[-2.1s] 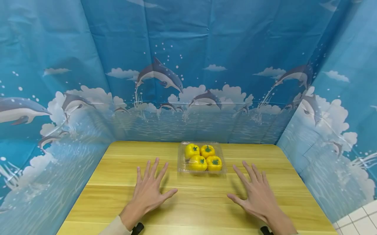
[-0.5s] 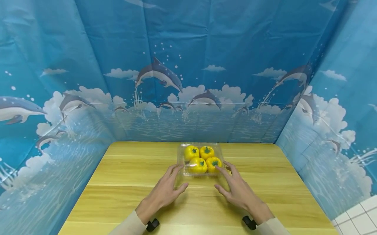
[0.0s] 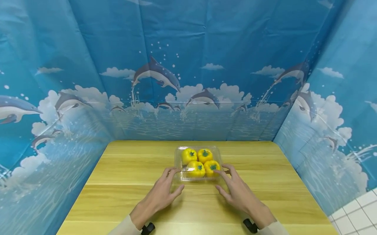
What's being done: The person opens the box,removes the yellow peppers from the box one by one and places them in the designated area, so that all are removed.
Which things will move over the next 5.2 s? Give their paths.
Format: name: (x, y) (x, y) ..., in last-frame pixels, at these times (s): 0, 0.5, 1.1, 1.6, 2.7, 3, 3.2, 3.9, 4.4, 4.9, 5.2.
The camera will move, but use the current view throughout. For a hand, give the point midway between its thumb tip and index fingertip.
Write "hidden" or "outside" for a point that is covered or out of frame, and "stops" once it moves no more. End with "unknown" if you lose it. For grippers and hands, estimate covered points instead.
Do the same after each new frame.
clear plastic clamshell box: (199, 164) (198, 171) (198, 178) (200, 181) stops
yellow bell pepper: (196, 170) (195, 178) (193, 184) (192, 192) stops
yellow bell pepper: (212, 168) (212, 176) (211, 183) (215, 189) stops
left hand: (188, 178) (186, 186) (183, 193) (184, 194) (179, 192) (180, 195) (180, 196) (182, 198) (181, 197) stops
right hand: (220, 178) (221, 186) (222, 194) (221, 196) (189, 193) (182, 196) (181, 198) (184, 201) (184, 202) (184, 198) (184, 193)

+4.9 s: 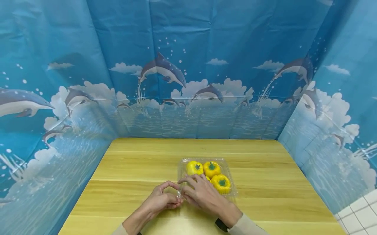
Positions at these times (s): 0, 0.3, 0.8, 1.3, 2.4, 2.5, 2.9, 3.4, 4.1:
left hand: (185, 194) (184, 195) (187, 184) stops
right hand: (189, 193) (189, 188) (189, 193) (197, 189) (222, 182) (222, 182) (222, 180) (226, 176) (227, 163)

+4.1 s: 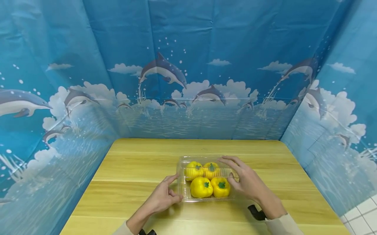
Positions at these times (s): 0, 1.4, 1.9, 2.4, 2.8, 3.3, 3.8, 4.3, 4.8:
right hand: (229, 166) (233, 151) (230, 157) (229, 161) (228, 163) (224, 166) (214, 177) (206, 186) (204, 186)

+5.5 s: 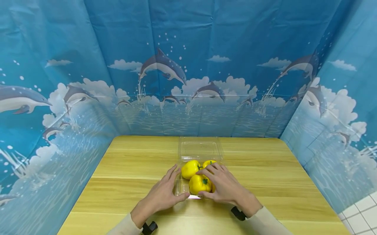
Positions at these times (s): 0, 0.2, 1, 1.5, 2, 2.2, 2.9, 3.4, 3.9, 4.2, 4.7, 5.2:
yellow bell pepper: (200, 185) (201, 184) (203, 180) (206, 177) (210, 171) (212, 168) (223, 163) (230, 160) (235, 157) (238, 157) (239, 159) (240, 162)
right hand: (202, 183) (203, 183) (205, 178) (207, 174) (212, 169) (215, 167) (225, 161) (232, 158) (237, 154) (240, 154) (242, 156) (242, 159)

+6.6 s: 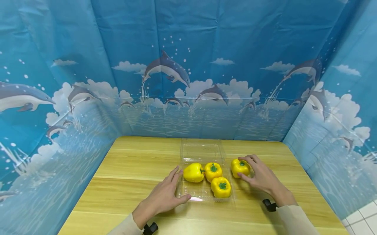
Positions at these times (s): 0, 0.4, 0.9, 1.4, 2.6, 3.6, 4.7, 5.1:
yellow bell pepper: (221, 187) (221, 187) (221, 187) (221, 187) (221, 187) (221, 188) (225, 182) (227, 179)
right hand: (244, 166) (244, 166) (242, 165) (235, 171) (224, 186) (221, 188) (225, 182) (227, 178)

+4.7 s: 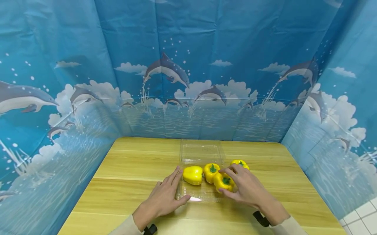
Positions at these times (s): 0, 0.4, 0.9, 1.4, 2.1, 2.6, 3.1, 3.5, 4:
yellow bell pepper: (224, 182) (226, 179) (233, 174) (239, 171) (249, 164) (258, 163) (262, 164) (263, 166) (260, 168)
right hand: (224, 181) (226, 178) (233, 174) (240, 170) (250, 162) (259, 161) (263, 160) (263, 163) (261, 165)

